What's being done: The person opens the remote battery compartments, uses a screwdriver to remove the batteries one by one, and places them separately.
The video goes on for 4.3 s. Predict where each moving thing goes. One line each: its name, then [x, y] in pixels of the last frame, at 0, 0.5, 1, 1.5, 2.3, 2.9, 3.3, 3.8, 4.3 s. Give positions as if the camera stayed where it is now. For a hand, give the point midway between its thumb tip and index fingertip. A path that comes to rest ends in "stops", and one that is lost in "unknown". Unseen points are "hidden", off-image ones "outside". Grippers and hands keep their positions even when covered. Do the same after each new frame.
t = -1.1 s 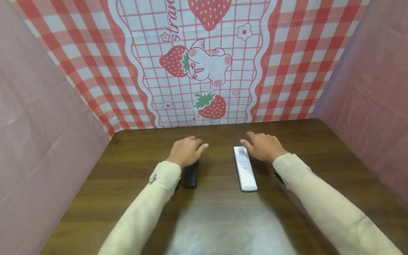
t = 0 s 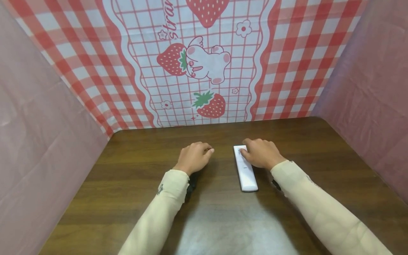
left hand: [217, 149] [220, 152] [228, 155] [232, 158] [236, 159] [239, 160] stops
right hand: [246, 147] [246, 150] [247, 152] [244, 152] [245, 158] [247, 161] [247, 166] stops

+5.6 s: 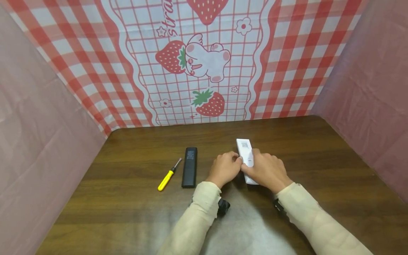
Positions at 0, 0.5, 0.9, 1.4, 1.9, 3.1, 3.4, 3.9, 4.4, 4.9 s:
left hand: [244, 155] [249, 154] [251, 153] [252, 150] [252, 149] [246, 148] [245, 149] [245, 148] [243, 149] [239, 149]

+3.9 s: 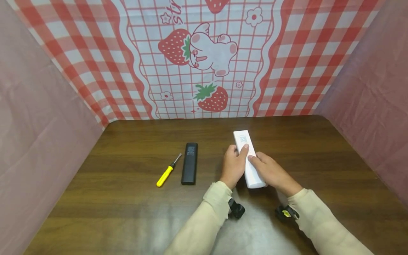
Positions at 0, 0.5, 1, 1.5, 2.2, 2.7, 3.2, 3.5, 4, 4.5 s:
left hand: [249, 147] [247, 147] [243, 147] stops

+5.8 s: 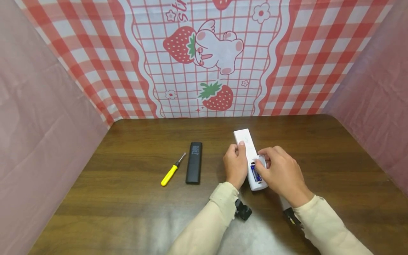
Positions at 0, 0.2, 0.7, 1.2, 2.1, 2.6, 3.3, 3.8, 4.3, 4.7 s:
white battery cover: [262, 165] [266, 163] [273, 163] [281, 165] [283, 170] [284, 171] [286, 172] stops
right hand: [262, 158] [266, 157] [273, 158] [279, 159] [283, 162] [285, 163] [287, 163] stops

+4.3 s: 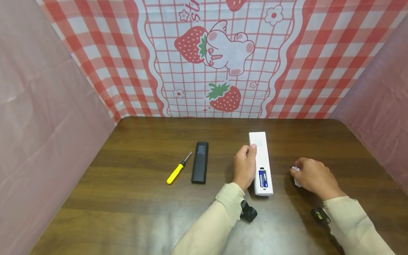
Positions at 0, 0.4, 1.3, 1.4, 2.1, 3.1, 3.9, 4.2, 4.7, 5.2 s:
right hand: [296, 167] [296, 168] [297, 167] [296, 166] [296, 160] [289, 160] [277, 164] [273, 165] [269, 161] [265, 157]

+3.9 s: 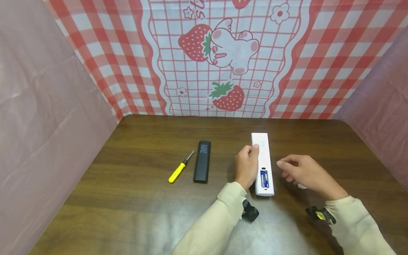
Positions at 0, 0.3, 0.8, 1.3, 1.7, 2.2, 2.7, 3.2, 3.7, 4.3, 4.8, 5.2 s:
right hand: [280, 165] [277, 165] [272, 161] [268, 157] [265, 156] [261, 154] [260, 153] [262, 150] [266, 148] stops

